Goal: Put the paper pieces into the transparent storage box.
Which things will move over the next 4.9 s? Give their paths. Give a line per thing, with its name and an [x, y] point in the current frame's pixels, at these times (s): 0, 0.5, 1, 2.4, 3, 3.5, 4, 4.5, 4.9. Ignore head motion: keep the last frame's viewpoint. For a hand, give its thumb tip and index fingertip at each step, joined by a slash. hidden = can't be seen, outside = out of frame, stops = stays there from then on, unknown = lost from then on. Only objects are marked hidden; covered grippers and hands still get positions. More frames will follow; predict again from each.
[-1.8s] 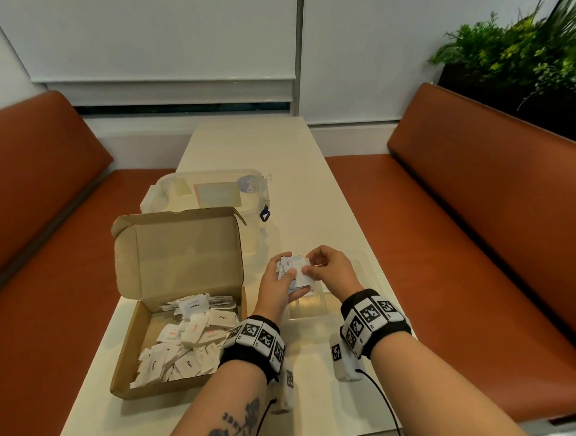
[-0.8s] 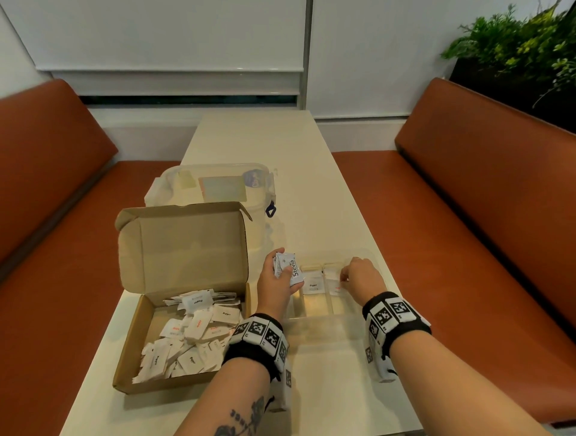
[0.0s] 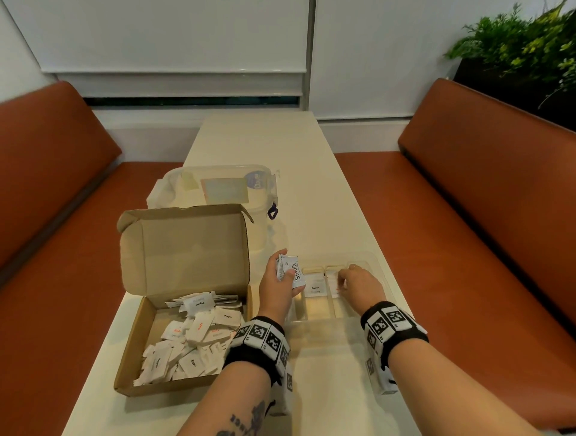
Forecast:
white and green Stevia packet: hidden [308, 281] [360, 276] [359, 288] hidden hidden hidden hidden hidden
white packet with red print: hidden hidden hidden hidden [315, 271] [335, 274] [335, 284] stops
left hand: [289, 270]/[288, 250] [307, 275]/[304, 260] [297, 273]/[299, 258] [302, 273]/[304, 260] [307, 273]/[302, 261] [293, 269]/[293, 255] [294, 270]/[294, 255] [294, 270]/[295, 256] [310, 274]/[304, 263]
right hand: [345, 282]/[341, 282] [312, 268]/[311, 259] [375, 270]/[373, 262] [369, 288]/[364, 289] [320, 268]/[321, 265] [342, 272]/[340, 271] [342, 284]/[338, 281] [346, 286]/[341, 287] [305, 264]/[304, 259]

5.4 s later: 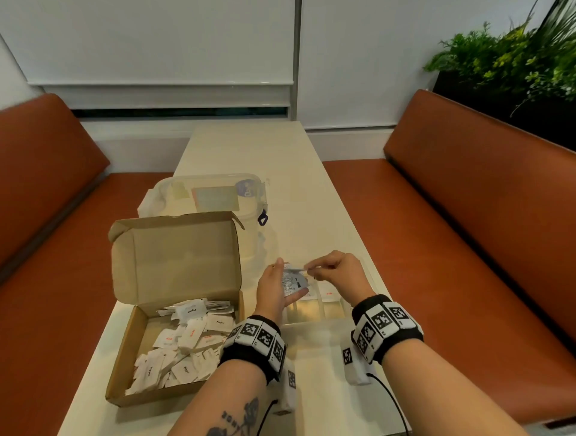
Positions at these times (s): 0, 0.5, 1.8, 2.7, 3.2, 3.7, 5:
small stack of white paper packets: [293, 281] [295, 271] [291, 281] [292, 274] [284, 274] [284, 275] hidden
white and green Stevia packet: [301, 271] [311, 285] hidden hidden hidden hidden hidden
white and green Stevia packet: hidden hidden hidden [307, 287] [348, 284] [349, 287] hidden
left hand: [283, 261]/[288, 265] [303, 272]/[302, 264] [296, 276]/[296, 272] [299, 276]/[296, 264] [286, 274]/[285, 264] [285, 275]/[286, 263] [267, 290]/[269, 260]
right hand: [311, 271]/[305, 265] [314, 281]/[316, 275] [330, 264]/[326, 262] [309, 283]/[314, 277] [364, 287]/[352, 286] [362, 294]/[357, 288] [366, 269]/[352, 269]

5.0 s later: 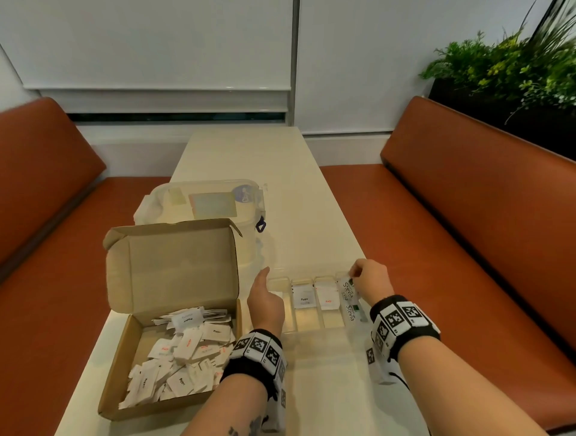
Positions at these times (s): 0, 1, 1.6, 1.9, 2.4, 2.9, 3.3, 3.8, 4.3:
handful of white paper packets: hidden hidden hidden hidden [196, 337] [190, 326] [173, 301] [188, 304] [185, 301]
left hand: [265, 299]/[266, 267] [263, 299]/[268, 268] [187, 314]/[182, 314] [174, 369]/[155, 351] [195, 366]/[176, 356] [181, 336]/[166, 343] [189, 290]/[176, 291] [193, 286]/[188, 295] [176, 290]/[188, 297]
right hand: [364, 276]/[350, 276] [355, 286]/[344, 281] [207, 332]/[203, 328] [199, 355]/[198, 346] [203, 359]/[209, 334] [206, 329]/[208, 324] [183, 309]/[186, 302] [187, 328]/[193, 319] [189, 305]/[188, 287]

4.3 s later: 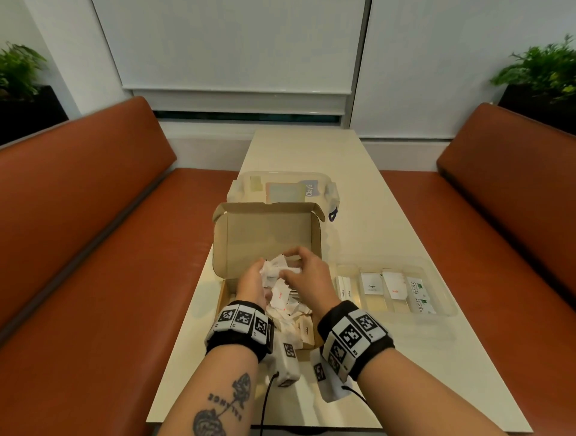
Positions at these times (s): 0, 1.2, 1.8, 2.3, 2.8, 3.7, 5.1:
handful of white paper packets: [275, 270] [278, 264] [278, 267] [319, 253] [361, 263] [343, 252] [339, 257]
white packet with black print: hidden hidden [303, 259] [347, 251] [384, 258] [384, 261] hidden
left hand: [265, 261]/[274, 268] [266, 253]/[272, 264] [285, 262]/[281, 257] [325, 249]/[322, 245] [366, 253]/[370, 251] [348, 254]/[352, 244] [340, 257]/[344, 248]
right hand: [282, 272]/[282, 256] [297, 260]/[291, 256] [300, 263]/[299, 255] [356, 245]/[358, 237] [398, 268]/[397, 266] [388, 263]/[385, 250] [362, 280]/[360, 279]

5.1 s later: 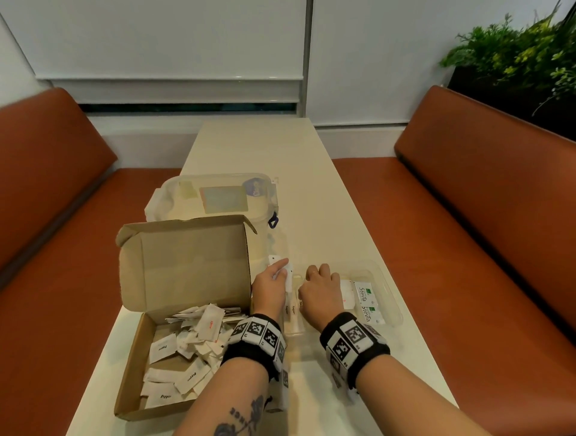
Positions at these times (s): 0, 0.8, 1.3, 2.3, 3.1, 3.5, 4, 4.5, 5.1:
handful of white paper packets: [281, 270] [297, 277] [298, 282] [290, 281] [299, 284] [297, 286] [306, 287] [311, 292] [307, 284]
white packet with black print: hidden hidden [321, 284] [313, 297] hidden hidden hidden hidden [324, 300]
white packet with red print: hidden hidden hidden hidden hidden hidden [314, 281] [327, 291] [340, 285]
left hand: [280, 270]/[286, 258] [300, 275]/[300, 256] [292, 281]/[298, 261] [279, 276]/[285, 261] [288, 277]/[300, 266] [308, 299]/[305, 270] [314, 297]/[315, 273] [308, 291]/[321, 280] [302, 283]/[312, 277]
right hand: [305, 293]/[304, 291] [303, 288]/[311, 277] [323, 286]/[332, 286] [318, 294]/[313, 292] [298, 288]/[303, 274] [310, 283]/[312, 285] [319, 279]/[320, 276] [325, 279]/[322, 273] [345, 278]/[343, 277]

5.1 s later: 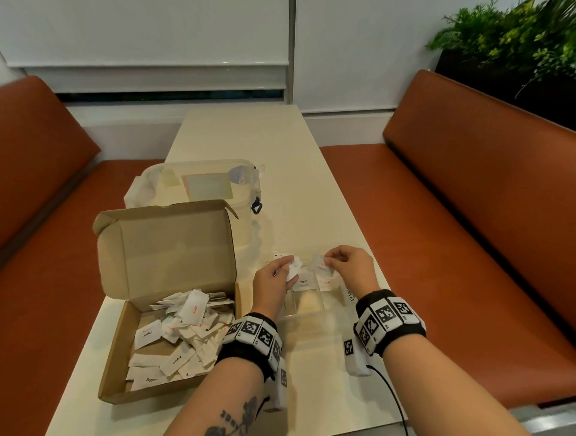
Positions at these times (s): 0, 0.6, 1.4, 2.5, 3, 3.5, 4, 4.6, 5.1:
white packet with red print: [322, 267] [324, 277] [324, 282] [324, 282] hidden hidden hidden hidden hidden
white packet with red print: hidden hidden hidden [313, 262] [323, 274] [323, 277] [322, 276] [321, 278] [323, 287]
left hand: [285, 267]/[295, 260] [284, 267]/[294, 257] [294, 270]/[296, 251] [294, 273]/[293, 252] [291, 272]/[290, 251] [291, 272]/[290, 251] [292, 273]/[290, 251] [292, 274]/[292, 252] [303, 275]/[297, 254]
right hand: [327, 260]/[326, 259] [332, 278]/[328, 273] [313, 262]/[315, 265] [318, 260]/[320, 258] [327, 275]/[326, 276] [336, 277]/[327, 277] [334, 275]/[326, 272] [332, 275]/[327, 282] [306, 258]/[307, 264]

